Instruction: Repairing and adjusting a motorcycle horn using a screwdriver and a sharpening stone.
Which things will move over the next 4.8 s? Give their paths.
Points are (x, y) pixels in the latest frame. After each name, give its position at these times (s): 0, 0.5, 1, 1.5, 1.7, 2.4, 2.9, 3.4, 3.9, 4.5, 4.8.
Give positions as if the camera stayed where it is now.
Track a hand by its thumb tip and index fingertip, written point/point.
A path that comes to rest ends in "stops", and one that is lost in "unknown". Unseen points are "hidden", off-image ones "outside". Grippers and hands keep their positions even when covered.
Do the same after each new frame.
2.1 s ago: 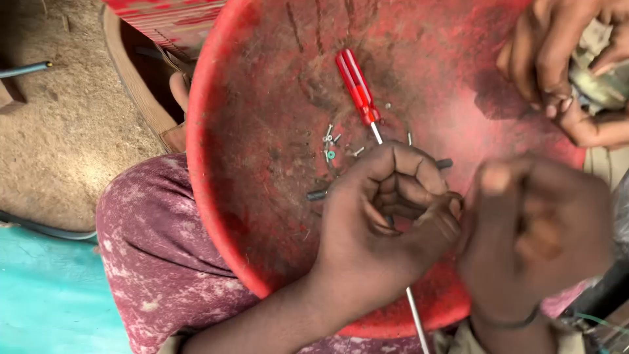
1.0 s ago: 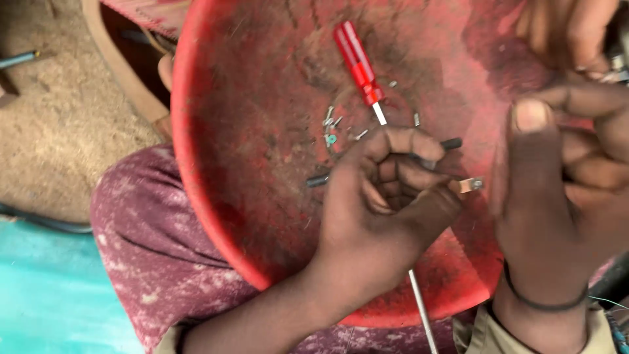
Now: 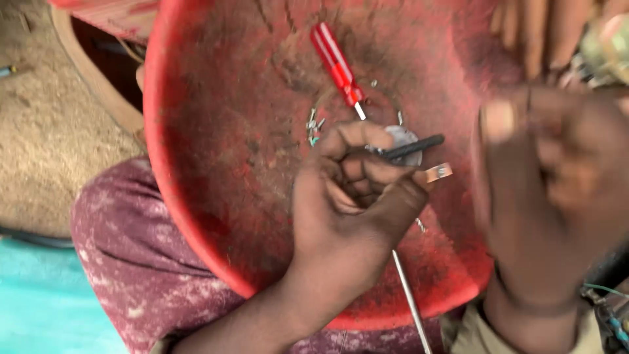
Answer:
small copper contact strip: (437, 172) (431, 180) (436, 181) (429, 178) (427, 177) (428, 171) (429, 166) (416, 165) (419, 168) (433, 178) (440, 182)
reddish-brown piece of sandpaper: (480, 182) (445, 192) (488, 197) (445, 188) (449, 224) (463, 187) (472, 163) (428, 175) (443, 198) (472, 186) (487, 166)
left hand: (421, 176)/(397, 144) (423, 188)/(399, 143) (415, 184)/(383, 151) (426, 192)/(396, 182) (412, 181)/(383, 173) (410, 179)/(380, 180) (404, 174)/(385, 173) (403, 169)/(384, 175) (398, 173)/(381, 174) (413, 181)/(391, 182) (418, 190)/(395, 186)
right hand: (502, 111)/(508, 108) (454, 129)/(454, 129) (507, 136)/(516, 147) (457, 128)/(468, 126) (457, 163)/(463, 163) (446, 148)/(456, 146) (501, 95)/(507, 97) (439, 123)/(452, 140) (457, 152)/(473, 145) (506, 114)/(520, 125) (519, 97)/(520, 105)

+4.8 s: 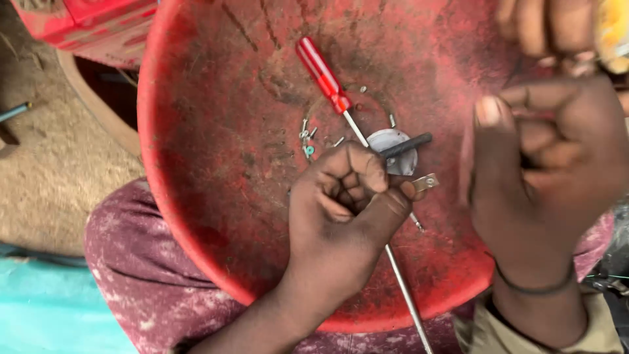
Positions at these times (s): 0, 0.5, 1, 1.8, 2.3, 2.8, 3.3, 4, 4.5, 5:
small copper contact strip: (424, 183) (412, 176) (433, 191) (418, 183) (425, 184) (428, 181) (419, 171) (372, 154) (358, 141) (357, 152)
reddish-brown piece of sandpaper: (466, 165) (432, 222) (477, 166) (501, 178) (484, 179) (461, 194) (438, 195) hidden hidden hidden
left hand: (404, 191)/(380, 189) (404, 183)/(379, 186) (418, 200)/(392, 197) (397, 189)/(369, 191) (400, 191)/(372, 190) (403, 189)/(376, 191) (394, 183)/(370, 184) (358, 158)/(340, 174) (342, 149)/(328, 160) (340, 155)/(328, 162)
right hand: (490, 97)/(492, 104) (434, 170)/(453, 176) (494, 118)/(488, 148) (507, 117)/(486, 129) (471, 142)/(448, 147) (464, 138)/(446, 145) (468, 146)/(454, 152) (539, 164)/(527, 151) unknown

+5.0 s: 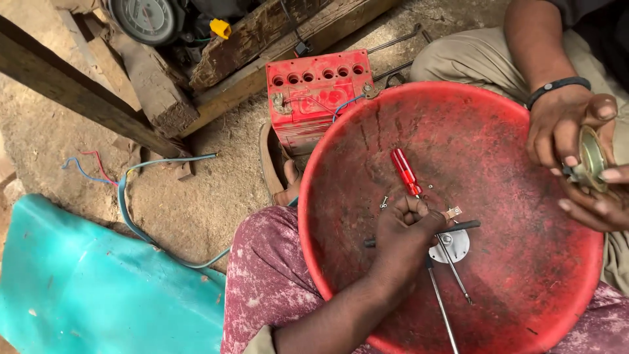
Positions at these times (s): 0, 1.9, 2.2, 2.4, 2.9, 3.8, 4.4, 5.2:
small copper contact strip: (451, 213) (460, 219) (452, 210) (444, 200) (437, 204) (443, 224) stops
reddish-brown piece of sandpaper: hidden hidden hidden (499, 252) (459, 229) (467, 206) (480, 220) (466, 215)
left hand: (439, 213)/(430, 216) (450, 222)/(438, 225) (443, 211)/(424, 216) (428, 203)/(410, 210) (426, 209)/(408, 217) (433, 225)/(416, 232) (431, 224)/(418, 230) (435, 226)/(418, 227)

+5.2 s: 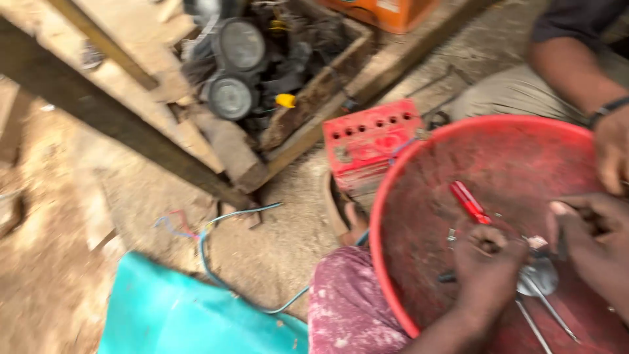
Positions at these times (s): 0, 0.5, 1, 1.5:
small copper contact strip: (535, 243) (545, 254) (526, 238) (529, 243)
reddish-brown piece of sandpaper: (554, 231) (557, 245) (558, 248) (584, 243)
right hand: (558, 211)/(550, 223) (563, 221)/(558, 222) (562, 225)/(553, 221) (595, 218)/(582, 218)

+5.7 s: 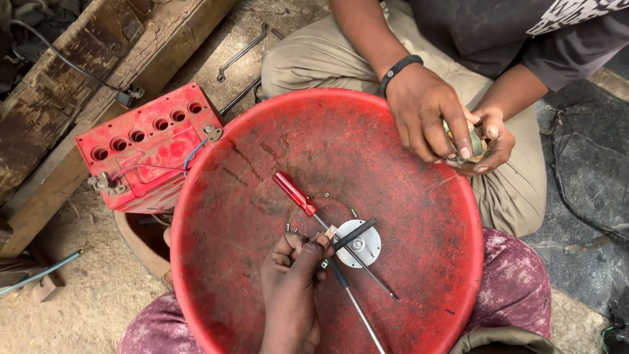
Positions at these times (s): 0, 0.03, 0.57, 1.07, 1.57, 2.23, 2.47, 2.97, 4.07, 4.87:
small copper contact strip: (330, 233) (331, 233) (328, 236) (318, 231) (312, 227) (311, 227) (310, 227) (309, 228) (330, 235) (333, 244)
reddish-brown piece of sandpaper: hidden hidden hidden hidden hidden (359, 272) (345, 276) hidden (357, 253) hidden
left hand: (317, 239)/(311, 253) (317, 239)/(312, 253) (310, 243)/(304, 253) (298, 240)/(293, 248) (296, 238)/(293, 248) (293, 238)/(286, 248) (287, 236)/(285, 247) (295, 241)/(281, 246) (326, 249)/(332, 234) (333, 252)/(338, 254)

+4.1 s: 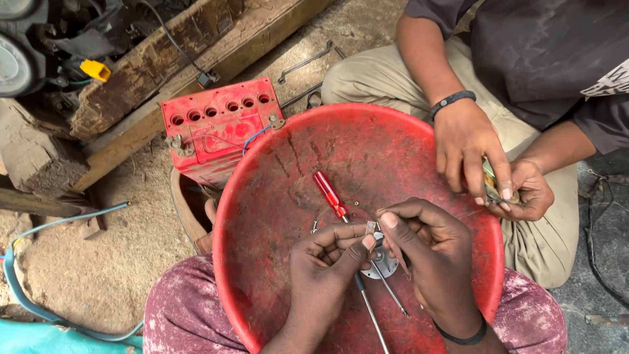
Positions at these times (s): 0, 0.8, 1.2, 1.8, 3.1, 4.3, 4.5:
left hand: (366, 240)/(372, 229) (371, 243)/(374, 247) (365, 239)/(370, 241) (367, 243)/(374, 243) (360, 235)/(363, 225) (357, 226)/(357, 216) (358, 230)/(361, 219)
right hand: (390, 220)/(382, 217) (378, 226)/(382, 237) (371, 224)/(376, 236) (377, 225)/(381, 231) (370, 235)/(367, 228) (375, 237)/(368, 223) (375, 232)/(359, 232)

